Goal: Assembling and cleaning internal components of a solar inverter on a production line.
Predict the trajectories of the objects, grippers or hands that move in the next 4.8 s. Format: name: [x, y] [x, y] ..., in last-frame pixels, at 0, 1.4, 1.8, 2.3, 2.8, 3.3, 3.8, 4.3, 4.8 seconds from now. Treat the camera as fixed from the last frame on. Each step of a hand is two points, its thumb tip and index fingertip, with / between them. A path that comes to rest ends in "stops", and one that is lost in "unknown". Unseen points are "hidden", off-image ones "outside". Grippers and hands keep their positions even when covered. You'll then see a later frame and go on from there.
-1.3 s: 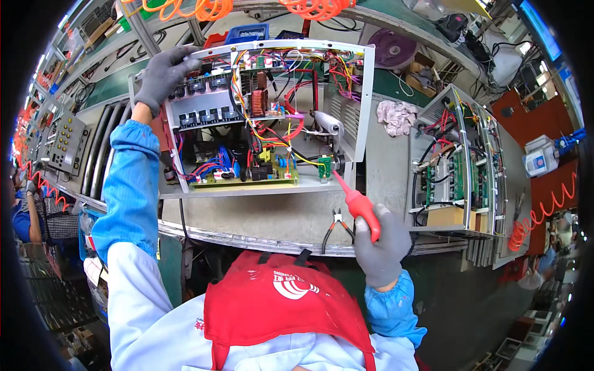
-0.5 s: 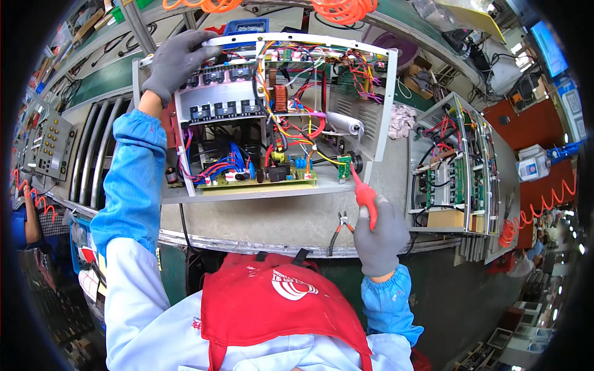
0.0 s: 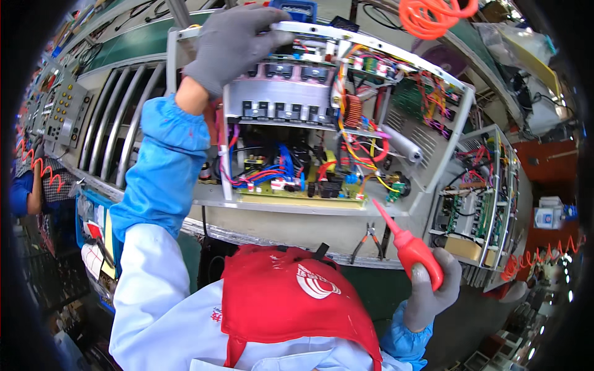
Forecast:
red squeeze bottle with long nozzle: [413, 252] [389, 224] [373, 201] [369, 184] [372, 178] [351, 178] [373, 184] [345, 173] [328, 171]
open solar inverter chassis: [316, 125] [295, 116] [296, 96] [285, 92] [305, 108] [300, 107] [296, 109] [291, 108] [288, 110]
left hand: [288, 36]/[287, 16] [292, 37]/[290, 22] [301, 46]/[301, 22] [304, 38]/[304, 12] [289, 44]/[288, 28] [289, 43]/[288, 25] [289, 39]/[291, 23] [290, 37]/[291, 23] [293, 37]/[287, 30]
right hand: [420, 267]/[433, 257] [398, 241]/[414, 217] [383, 215]/[389, 192] [378, 193]/[380, 171] [380, 181]/[382, 164] [362, 188]/[359, 172] [391, 199]/[384, 169] [360, 180]/[355, 161] [344, 176]/[332, 157]

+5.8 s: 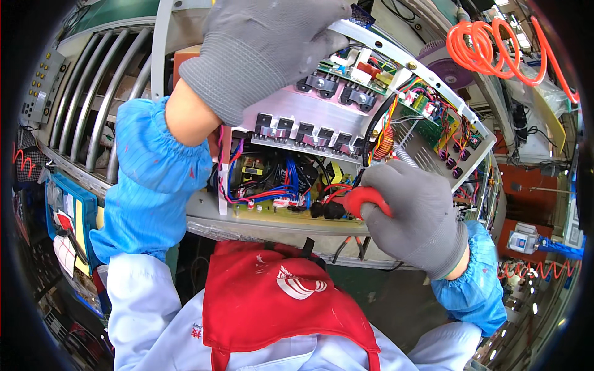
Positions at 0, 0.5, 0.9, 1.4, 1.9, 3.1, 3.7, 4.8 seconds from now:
red squeeze bottle with long nozzle: [362, 201] [347, 200] [426, 255] [460, 255] [448, 200] [427, 176] [447, 169] [455, 174]
open solar inverter chassis: [325, 130] [355, 134] [356, 138] [357, 144] [355, 140] [347, 168] [315, 145] [339, 164]
left hand: [328, 39]/[336, 18] [325, 39]/[338, 14] [317, 35]/[324, 9] [312, 30]/[315, 4] [304, 31]/[311, 6] [286, 260]/[282, 232] [174, 54]/[184, 57] [184, 151]/[199, 153]
right hand: [374, 206]/[378, 192] [355, 214]/[363, 204] [419, 274]/[435, 255] [466, 272]/[463, 261] [450, 213]/[444, 203] [425, 180]/[419, 174] [448, 187]/[461, 182] [462, 193]/[462, 178]

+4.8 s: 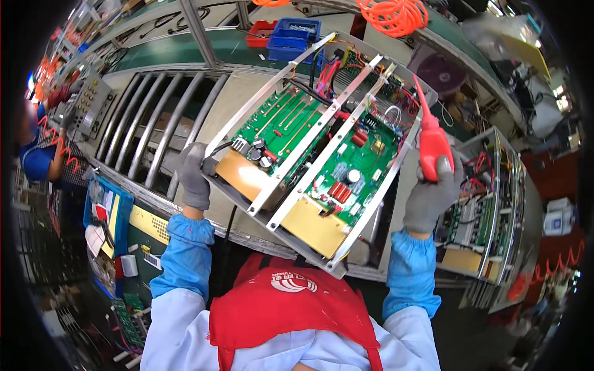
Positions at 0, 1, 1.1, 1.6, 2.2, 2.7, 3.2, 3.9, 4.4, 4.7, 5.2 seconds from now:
red squeeze bottle with long nozzle: [432, 143] [394, 233] [395, 232] [428, 209] [422, 299] [428, 297] [438, 214] [438, 171] [374, 225] [331, 225] [397, 264]
open solar inverter chassis: [316, 153] [279, 158] [279, 161] [307, 157] [306, 155] [306, 155] [306, 155] [325, 139] [334, 132] [339, 132] [295, 148]
small cutting pliers with orange and black handles: [358, 242] [358, 242] [358, 242] [358, 242] [358, 242] [356, 282] [166, 257] [162, 254] stops
left hand: [198, 146]/[210, 151] [192, 217]/[201, 216] [191, 215]/[201, 215] [220, 226]/[224, 222] [356, 263]/[345, 244] [334, 280]/[335, 270] [183, 265]/[177, 264] [294, 246]/[278, 230] [245, 76]/[244, 68] [275, 52]/[276, 51] [202, 107]/[203, 106]
right hand: [445, 159]/[445, 147] [404, 257]/[409, 238] [398, 258]/[413, 240] [438, 230]/[443, 216] [427, 315]/[423, 303] [434, 313]/[429, 299] [443, 237]/[435, 221] [438, 191]/[461, 182] [366, 255]/[401, 239] [318, 254]/[357, 247] [380, 283]/[410, 289]

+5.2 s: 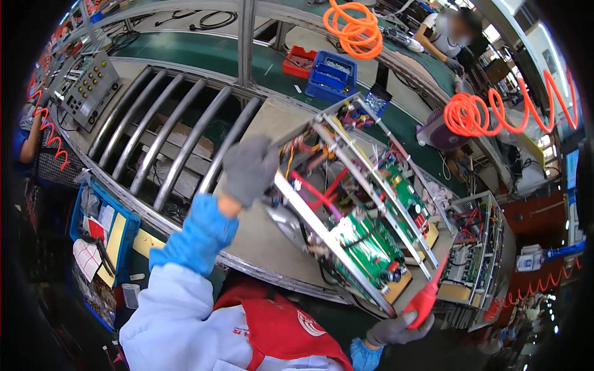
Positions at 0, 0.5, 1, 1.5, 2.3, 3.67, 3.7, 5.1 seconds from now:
red squeeze bottle with long nozzle: [424, 300] [443, 303] [416, 182] [375, 149] [370, 145] [454, 274] [456, 279] [494, 253]
open solar inverter chassis: [357, 209] [361, 219] [346, 223] [342, 222] [339, 220] [360, 222] [360, 220] [378, 211]
left hand: [271, 149]/[269, 147] [268, 210]/[271, 191] [263, 203]/[262, 191] [260, 211]/[261, 198] [261, 213]/[262, 201] [262, 202]/[263, 189] [262, 202]/[263, 188] [290, 146]/[293, 106]
right hand: [415, 314]/[431, 316] [442, 316]/[456, 314] [422, 197]/[438, 181] [379, 157]/[386, 141] [374, 154]/[380, 138] [458, 293]/[472, 283] [463, 299]/[474, 290] [499, 265]/[500, 263]

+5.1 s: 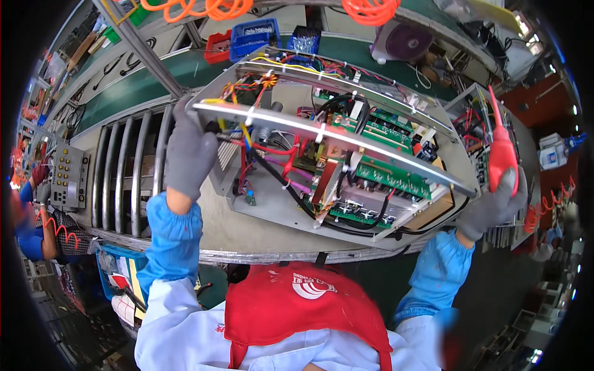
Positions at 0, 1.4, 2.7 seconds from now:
red squeeze bottle with long nozzle: [502, 155] [373, 264] [362, 242]
left hand: [202, 135]/[188, 99] [257, 55]/[261, 54] [227, 52]/[239, 45]
right hand: [513, 170]/[515, 167] [381, 271]/[393, 263] [362, 247]/[374, 239]

